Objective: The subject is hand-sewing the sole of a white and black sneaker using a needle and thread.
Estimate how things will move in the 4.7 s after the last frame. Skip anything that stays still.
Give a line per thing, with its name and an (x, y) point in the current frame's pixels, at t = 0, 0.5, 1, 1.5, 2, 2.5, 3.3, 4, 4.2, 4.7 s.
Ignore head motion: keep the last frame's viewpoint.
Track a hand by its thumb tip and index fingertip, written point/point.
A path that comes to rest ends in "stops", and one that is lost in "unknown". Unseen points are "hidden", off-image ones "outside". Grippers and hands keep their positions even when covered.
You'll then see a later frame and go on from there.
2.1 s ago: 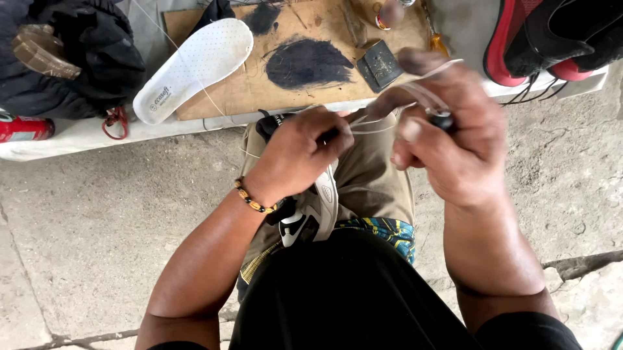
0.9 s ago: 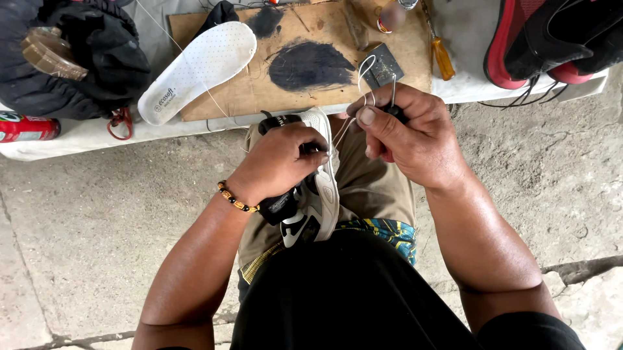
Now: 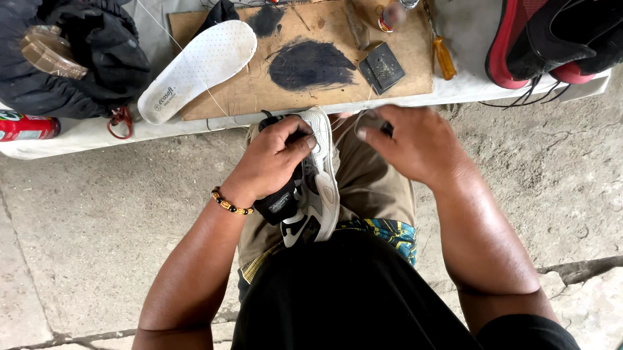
sewing awl with black and red handle: (384, 126) (337, 149) (371, 108) (395, 101) (378, 116) (345, 145) (346, 165) (340, 176) stops
white sewing thread: (346, 124) (308, 74) (334, 97) (346, 131) (335, 135) (319, 96) (332, 127) (349, 143) stops
left hand: (310, 139)/(315, 137) (304, 78)/(305, 75) (335, 119)/(329, 120) (338, 148)/(338, 148) (307, 141)/(323, 117) (320, 77)/(323, 73) (280, 168)/(281, 165) (263, 163)/(268, 152) (273, 163)/(267, 166) (258, 149)/(229, 164)
right hand: (364, 129)/(374, 122) (311, 151)/(313, 149) (346, 113)/(337, 93) (363, 97)/(358, 82) (351, 118)/(338, 111) (321, 152)/(312, 147) (329, 167)/(335, 162) (316, 184)/(345, 172) (314, 185)/(342, 176) (314, 187)/(343, 183)

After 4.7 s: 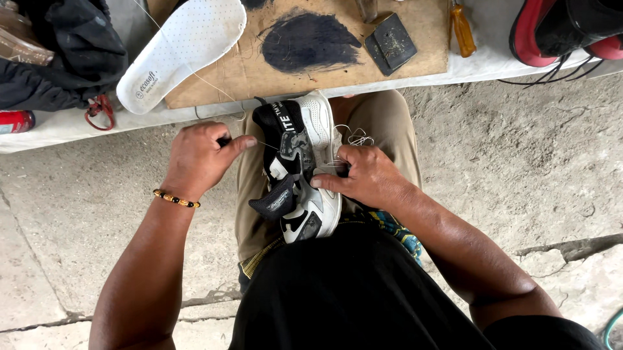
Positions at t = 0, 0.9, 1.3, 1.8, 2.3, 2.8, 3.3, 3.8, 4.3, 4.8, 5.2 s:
sewing awl with black and red handle: (342, 169) (372, 152) (373, 175) (355, 174) (352, 175) (346, 171) (334, 166) (334, 166) (343, 167) (336, 164) (336, 165)
white sewing thread: (350, 137) (342, 139) (233, 124) (233, 124) (233, 124) (233, 124) (233, 124) (233, 124) (239, 130) (240, 118) (243, 142)
left hand: (253, 138)/(222, 155) (258, 111)/(251, 109) (297, 132)/(285, 132) (304, 175)/(306, 160) (304, 171)/(306, 162) (308, 175)/(309, 165) (310, 174)/(307, 169) (314, 169)/(306, 160) (291, 154)/(270, 175) (257, 129)/(258, 128) (288, 179)/(298, 177)
right hand: (315, 180)/(346, 175) (354, 162)/(356, 121) (366, 174)/(353, 164) (347, 174)/(336, 161) (343, 173)/(328, 160) (341, 168)/(329, 166) (331, 171)/(326, 169) (330, 177)/(338, 170) (335, 173)/(330, 163) (335, 170)/(334, 163) (332, 173)/(335, 161)

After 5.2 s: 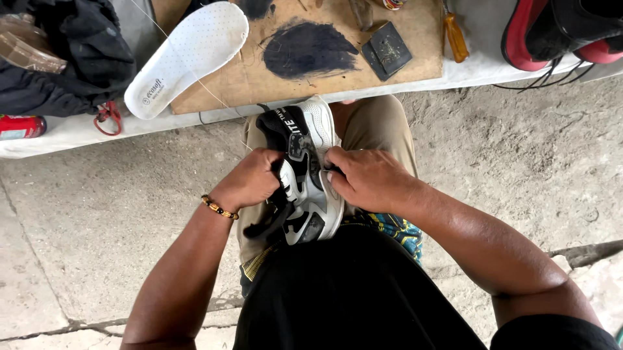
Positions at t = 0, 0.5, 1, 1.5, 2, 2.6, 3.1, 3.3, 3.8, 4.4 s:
sewing awl with black and red handle: (336, 169) (352, 164) (356, 169) (351, 170) (352, 174) (352, 175) (353, 175) (351, 173) (370, 166) (357, 177)
white sewing thread: (245, 144) (332, 166) (335, 165) (329, 166) (329, 170) (327, 167) (329, 171) (328, 169) (330, 165) (325, 171)
left hand: (289, 183)/(299, 181) (298, 179)/(299, 178) (276, 179)/(274, 177) (238, 136)/(231, 136) (283, 146)/(279, 139) (287, 146)/(274, 142) (298, 157)/(282, 141) (299, 158)/(283, 142) (299, 159)/(281, 142) (298, 161)/(284, 149)
right hand: (332, 177)/(335, 165) (327, 175)/(362, 160) (359, 166)/(347, 171) (345, 170)/(337, 160) (342, 176)/(336, 164) (333, 187)/(338, 166) (348, 174)/(340, 164) (341, 176)/(334, 162) (373, 165)/(354, 163) (349, 181)/(346, 167)

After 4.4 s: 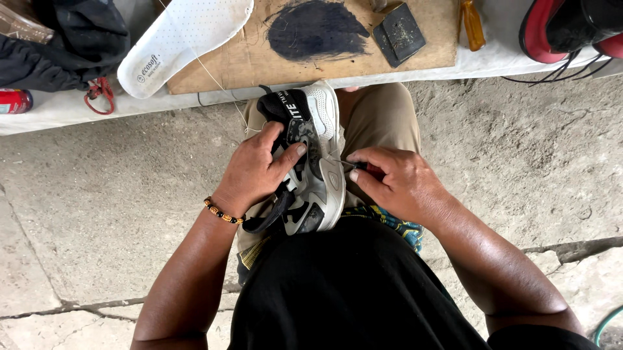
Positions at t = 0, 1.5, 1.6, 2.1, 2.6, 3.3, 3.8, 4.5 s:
sewing awl with black and red handle: (362, 167) (360, 166) (357, 161) (359, 169) (357, 162) (364, 160) (359, 165) (396, 158)
white sewing thread: (335, 160) (338, 152) (333, 156) (333, 163) (332, 159) (335, 158) (334, 161) (334, 126)
left hand: (301, 148)/(286, 135) (282, 132)/(275, 123) (243, 119)/(238, 111) (264, 135)/(264, 125) (273, 153)/(271, 148) (250, 130)/(242, 117) (274, 129)/(268, 115) (335, 119)/(346, 100)
right hand: (353, 171)/(351, 156) (354, 157)/(346, 153) (350, 161)/(341, 154) (351, 171)/(345, 160) (347, 163)/(339, 149) (353, 161)/(347, 150) (353, 166)/(347, 156) (372, 171)/(363, 156)

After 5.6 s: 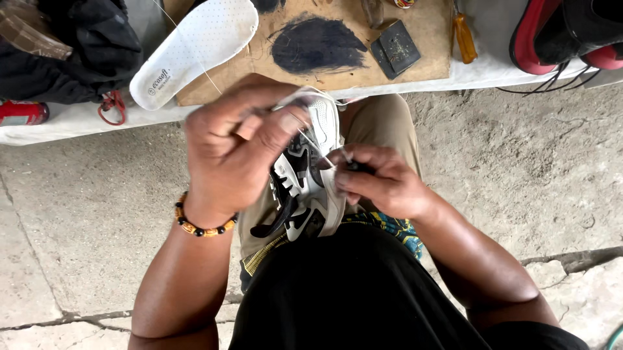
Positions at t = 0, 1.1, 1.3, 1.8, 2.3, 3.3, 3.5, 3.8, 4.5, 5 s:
sewing awl with black and red handle: (356, 166) (365, 154) (368, 157) (369, 167) (356, 171) (355, 169) (353, 166) (362, 170) (378, 197) (410, 183)
white sewing thread: (313, 144) (342, 157) (344, 158) (341, 172) (339, 162) (348, 186) (348, 185) (349, 181) (357, 200) (361, 182)
left hand: (297, 119)/(298, 99) (270, 150)/(271, 135) (288, 155)/(291, 140) (265, 144)/(258, 150) (267, 153)/(266, 145) (269, 153)/(267, 145) (269, 153)/(267, 144) (269, 153)/(268, 145) (245, 119)/(229, 114) (355, 190)/(358, 176)
right hand: (339, 176)/(328, 170) (349, 166)/(343, 131) (346, 164)/(342, 139) (359, 174)/(356, 181) (341, 181)/(336, 160) (349, 173)/(344, 159) (345, 169)/(341, 159) (351, 174)/(350, 173) (358, 209)/(356, 211) (386, 200)/(378, 197)

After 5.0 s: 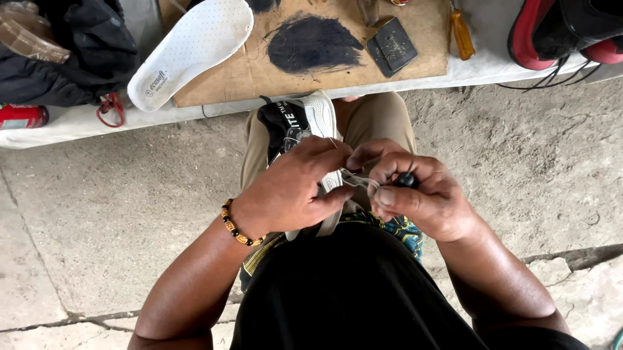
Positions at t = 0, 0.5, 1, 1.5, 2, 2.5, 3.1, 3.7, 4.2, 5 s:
sewing awl with black and red handle: (405, 180) (410, 204) (437, 211) (434, 157) (339, 158) (403, 154) (336, 162) (371, 171) (356, 167) (348, 175)
white sewing thread: (356, 180) (309, 155) (348, 178) (343, 133) (327, 138) (290, 121) (284, 106) (336, 128) (342, 150) (265, 104)
left hand: (351, 188)/(353, 174) (227, 80)/(245, 99) (308, 148)/(323, 141) (296, 126)/(311, 121) (318, 139)/(332, 118) (232, 111)/(234, 92) (245, 79)/(257, 57) (284, 132)/(287, 146) (270, 121)/(272, 133) (271, 128)/(270, 131)
right hand: (381, 197)/(373, 194) (391, 228)/(387, 228) (401, 231)/(394, 223) (392, 146)/(397, 141) (314, 165)/(315, 164) (390, 127)/(385, 129) (315, 170)/(303, 151) (347, 174)/(350, 179) (336, 168)/(343, 152) (323, 185)/(346, 176)

